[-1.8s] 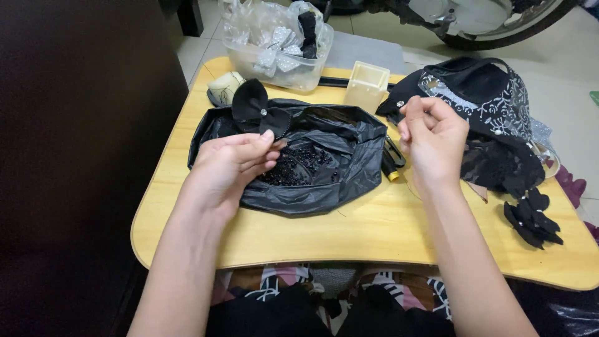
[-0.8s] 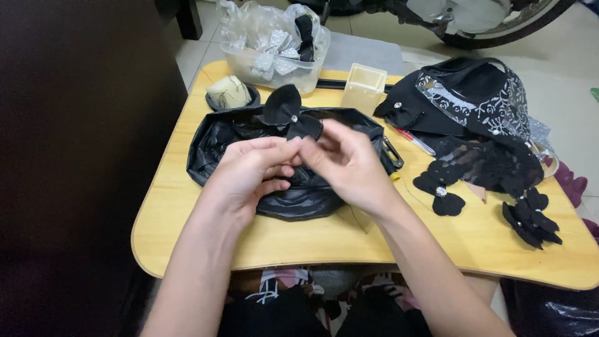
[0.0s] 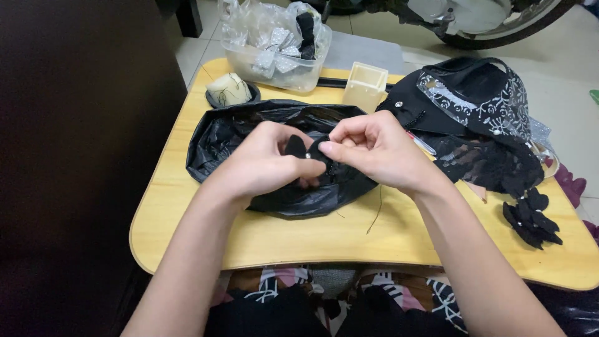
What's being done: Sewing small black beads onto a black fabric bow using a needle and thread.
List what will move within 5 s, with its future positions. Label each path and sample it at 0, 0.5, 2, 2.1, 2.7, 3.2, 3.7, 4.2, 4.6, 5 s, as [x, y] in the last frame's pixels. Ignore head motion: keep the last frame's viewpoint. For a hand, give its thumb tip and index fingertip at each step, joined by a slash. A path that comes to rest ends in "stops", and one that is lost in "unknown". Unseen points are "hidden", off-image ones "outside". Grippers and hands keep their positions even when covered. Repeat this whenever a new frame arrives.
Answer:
black fabric bow with rhinestone center: [308, 154] [309, 153] [200, 128] [218, 125] [276, 140] [288, 148] stops
sewing needle with black thread: hidden hidden hidden hidden [324, 132] [328, 144] [325, 146] stops
left hand: [326, 169]/[325, 157] [335, 159]/[333, 169] [200, 120]/[211, 124] [235, 120]/[242, 130] [307, 134]/[305, 145] [319, 144]/[318, 154] stops
right hand: [324, 149]/[325, 153] [325, 135]/[326, 144] [415, 96]/[399, 104] [417, 99]/[405, 104] [329, 130]/[328, 130] [335, 137]/[333, 139] [333, 139]/[331, 141] [332, 140]/[329, 144] stops

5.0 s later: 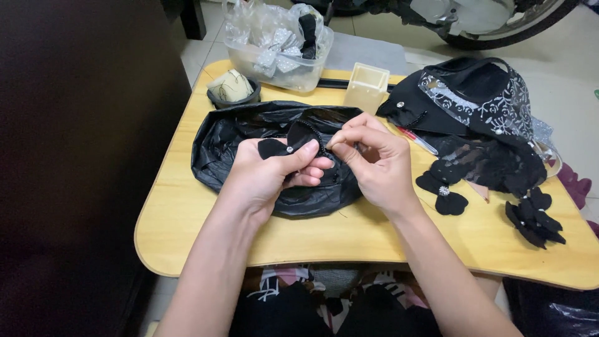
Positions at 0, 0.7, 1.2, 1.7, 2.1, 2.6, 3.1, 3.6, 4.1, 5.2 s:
black fabric bow with rhinestone center: [290, 147] [289, 146] [292, 147] [294, 148] [295, 147] [297, 143] [294, 140] [302, 144] [227, 132] [284, 145]
sewing needle with black thread: [324, 148] [324, 148] [325, 149] [327, 148] [325, 141] hidden hidden hidden [406, 104] [315, 152]
left hand: [320, 142]/[317, 154] [321, 140]/[317, 153] [321, 142]/[319, 153] [323, 143]/[321, 155] [322, 141]/[320, 152] [324, 135]/[321, 149] [320, 127]/[318, 143] [323, 138]/[324, 148] [238, 125]/[240, 127] [303, 142]/[308, 149]
right hand: [331, 140]/[328, 144] [332, 141]/[329, 144] [330, 141]/[329, 141] [331, 143]/[331, 142] [329, 142]/[330, 133] [331, 139]/[330, 132] [325, 152]/[334, 112] [339, 140]/[333, 141] [402, 113]/[389, 114] [323, 161]/[315, 162]

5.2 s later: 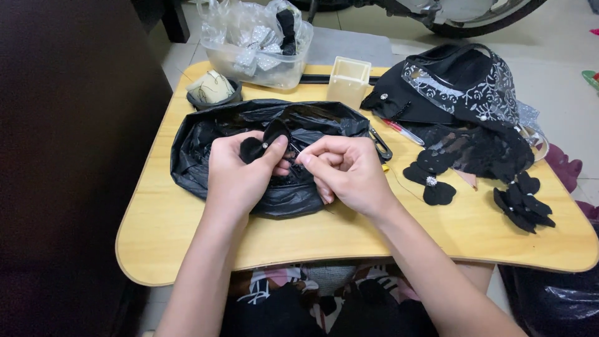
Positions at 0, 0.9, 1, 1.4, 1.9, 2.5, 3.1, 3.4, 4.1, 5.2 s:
black fabric bow with rhinestone center: [265, 144] [268, 141] [268, 141] [283, 141] [297, 140] [288, 128] [278, 150] [287, 144] [311, 112] [271, 116]
sewing needle with black thread: [296, 150] [300, 146] [300, 144] [302, 139] [309, 133] [332, 118] [417, 45] [302, 135] hidden [364, 112]
left hand: [284, 139]/[289, 147] [292, 136]/[293, 146] [291, 129]/[294, 143] [288, 131]/[294, 141] [301, 139]/[301, 139] [286, 136]/[289, 150] [281, 163]/[265, 173] [287, 158]/[287, 167] [309, 140]/[316, 142] [266, 135]/[266, 141]
right hand: [305, 158]/[297, 160] [308, 150]/[297, 152] [307, 149]/[297, 152] [304, 149]/[305, 150] [313, 132]/[304, 139] [347, 107]/[336, 107] [415, 48]/[405, 61] [306, 141]/[307, 135] [327, 120]/[328, 124] [374, 102]/[363, 109]

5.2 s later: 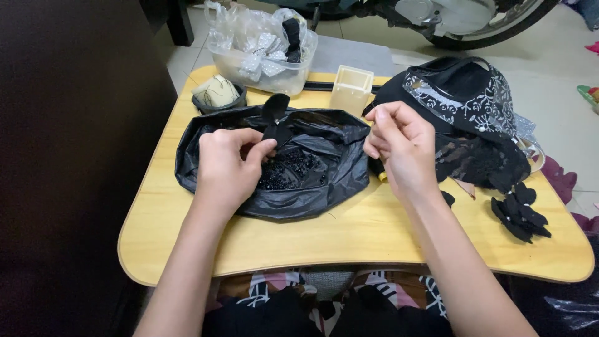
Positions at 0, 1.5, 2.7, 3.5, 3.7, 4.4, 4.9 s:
black fabric bow with rhinestone center: [276, 121] [396, 155] stops
sewing needle with black thread: [368, 120] [325, 125] [309, 145] [307, 146] [304, 142] [298, 141] [298, 141]
small black bead: hidden hidden hidden hidden [282, 118] [293, 131] [293, 131]
left hand: [270, 139]/[270, 145] [251, 149]/[251, 149] [275, 140]/[269, 143] [295, 151]/[285, 157] [283, 118]/[286, 128] [288, 124]/[300, 130] [287, 122]/[301, 132]
right hand: [378, 110]/[367, 116] [329, 134]/[324, 137] [319, 146]/[313, 147] [318, 148]/[312, 149] [314, 144]/[307, 141] [307, 148]/[300, 143] [308, 148]/[301, 144]

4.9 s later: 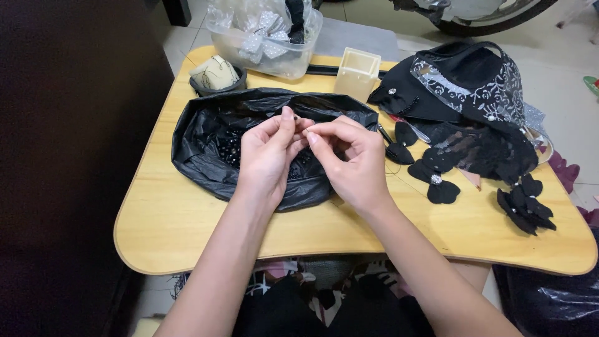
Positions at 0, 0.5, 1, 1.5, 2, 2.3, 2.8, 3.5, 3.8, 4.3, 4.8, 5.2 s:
sewing needle with black thread: [301, 127] [304, 128] [299, 130] [298, 131] [309, 123] [315, 116] [315, 117] [315, 117] [315, 118] [305, 124] stops
left hand: [289, 107]/[304, 118] [288, 107]/[300, 115] [288, 110]/[289, 102] [286, 110]/[286, 103] [295, 111]/[294, 104] [293, 139]/[289, 134] [285, 143]/[284, 148] [294, 147]/[291, 150] [286, 130]/[284, 134] [293, 117]/[285, 108] stops
right hand: [311, 134]/[304, 130] [310, 134]/[305, 130] [307, 135]/[301, 130] [306, 136]/[301, 132] [313, 128]/[308, 124] [326, 124]/[320, 115] [324, 125]/[321, 120] [323, 126]/[320, 121] [323, 126]/[320, 121] [312, 130]/[308, 124] stops

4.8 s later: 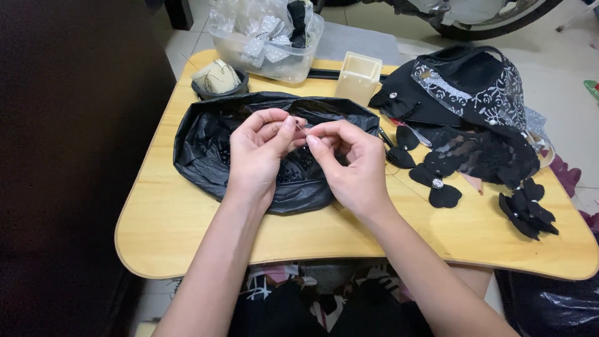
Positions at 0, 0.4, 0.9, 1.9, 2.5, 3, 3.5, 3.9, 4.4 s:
sewing needle with black thread: [301, 129] [304, 129] [302, 128] [320, 118] [316, 120] [315, 122] [303, 129] stops
left hand: [293, 119]/[288, 114] [294, 118]/[287, 113] [291, 118]/[282, 109] [277, 149]/[280, 146] [271, 152]/[274, 140] [282, 137]/[279, 140] [297, 120]/[304, 120] [295, 114]/[304, 119] [294, 115]/[305, 120]
right hand: [309, 136]/[306, 131] [310, 134]/[307, 130] [310, 134]/[307, 130] [328, 127]/[323, 123] [327, 130]/[321, 125] [324, 130]/[318, 126] [312, 135]/[307, 130] stops

